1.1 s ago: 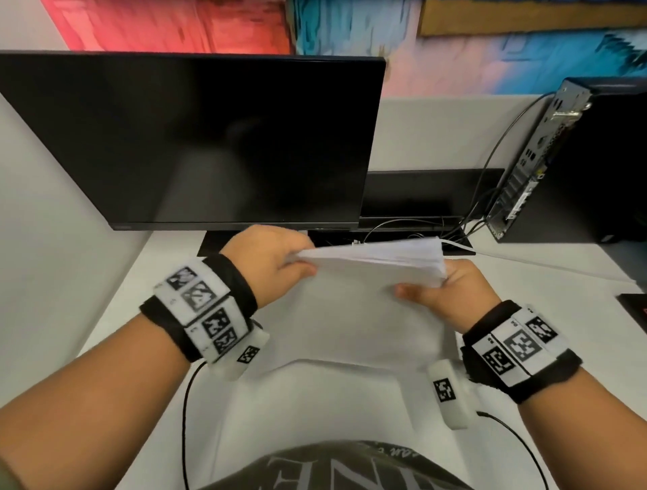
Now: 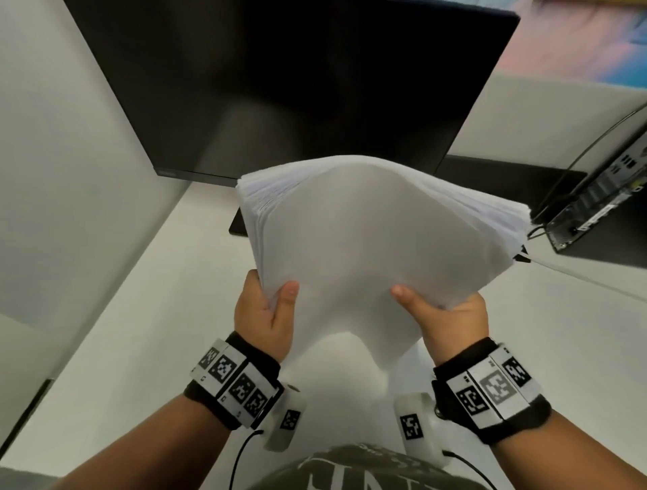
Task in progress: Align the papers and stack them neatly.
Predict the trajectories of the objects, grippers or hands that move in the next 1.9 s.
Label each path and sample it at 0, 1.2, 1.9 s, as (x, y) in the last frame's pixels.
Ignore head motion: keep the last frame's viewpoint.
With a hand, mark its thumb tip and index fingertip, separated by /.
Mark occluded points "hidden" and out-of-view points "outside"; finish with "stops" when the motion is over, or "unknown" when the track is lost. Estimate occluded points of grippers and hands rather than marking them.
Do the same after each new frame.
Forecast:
stack of white paper sheets: (369, 253) (268, 336) (262, 332)
left hand: (297, 280)/(281, 269) (220, 309)/(206, 307) (190, 316)/(180, 315)
right hand: (392, 291)/(409, 271) (321, 313)/(319, 321) (322, 330)/(323, 338)

